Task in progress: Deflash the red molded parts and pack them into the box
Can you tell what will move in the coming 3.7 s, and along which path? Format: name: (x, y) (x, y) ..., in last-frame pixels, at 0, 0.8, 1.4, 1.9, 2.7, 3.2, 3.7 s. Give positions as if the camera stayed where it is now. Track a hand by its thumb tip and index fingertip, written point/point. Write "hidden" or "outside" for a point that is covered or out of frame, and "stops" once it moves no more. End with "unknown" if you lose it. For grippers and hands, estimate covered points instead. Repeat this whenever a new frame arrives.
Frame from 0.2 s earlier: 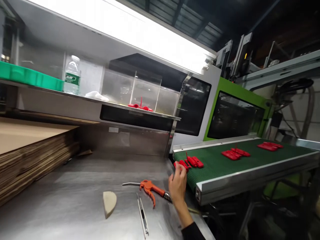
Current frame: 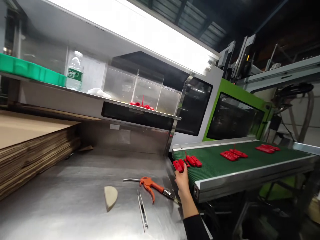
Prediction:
red molded plastic part: (179, 165) (148, 188) outside outside outside outside outside
red molded plastic part: (194, 161) (166, 175) (145, 213) (138, 220) (140, 221) (134, 226) (127, 235)
red plastic sprue: (186, 161) (159, 176) (124, 230) (109, 232) (119, 237) outside outside
right hand: (177, 165)/(181, 162) (154, 193)/(157, 191) (169, 215)/(165, 202) (153, 211)/(146, 198) (152, 212)/(148, 199) (146, 223)/(141, 210) (136, 238)/(134, 216)

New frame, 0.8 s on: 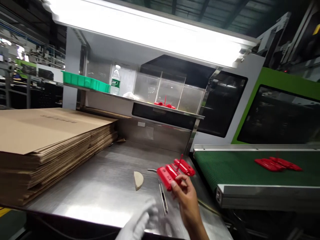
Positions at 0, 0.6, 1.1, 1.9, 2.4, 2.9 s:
red molded plastic part: (169, 176) (128, 213) (117, 205) (124, 210) (116, 208) (112, 212)
red molded plastic part: (185, 167) (165, 189) (159, 194) (161, 196) (157, 198) (152, 203)
red plastic sprue: (178, 167) (149, 197) (139, 195) (146, 202) (139, 208) (134, 206)
left hand: (149, 201)/(157, 193) (124, 198)/(131, 184) (116, 199)/(118, 185) (127, 217)/(134, 186) (120, 220)/(127, 201) (115, 212)/(123, 205)
right hand: (173, 181)/(176, 181) (186, 201)/(183, 191) (172, 192)/(167, 183) (171, 195)/(168, 186) (166, 202)/(162, 192) (158, 209)/(156, 194)

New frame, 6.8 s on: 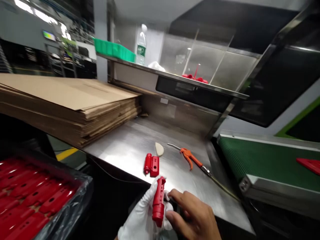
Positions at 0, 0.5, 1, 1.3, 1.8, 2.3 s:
red molded plastic part: (159, 201) (165, 214) (167, 216) (170, 217) stops
slim metal utility knife: hidden (204, 232) (208, 237) (210, 239) outside outside
left hand: (159, 186)/(167, 187) (166, 192)/(166, 187) (164, 198)/(166, 186) (168, 207)/(170, 191) (169, 204)/(172, 190) (173, 204)/(174, 190)
right hand: (167, 219)/(166, 200) outside/(173, 211) outside/(178, 213) outside/(180, 216) outside/(183, 214) outside/(183, 218)

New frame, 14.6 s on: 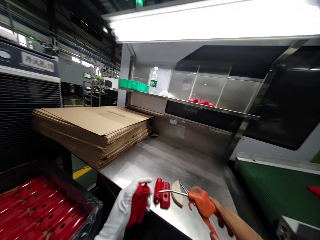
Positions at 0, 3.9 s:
orange air blow gun: (202, 202) (206, 184)
red molded plastic part: (162, 193) (151, 221)
left hand: (144, 182)/(151, 179) (155, 211)/(156, 192)
right hand: (216, 220)/(209, 194) (174, 219)/(171, 204)

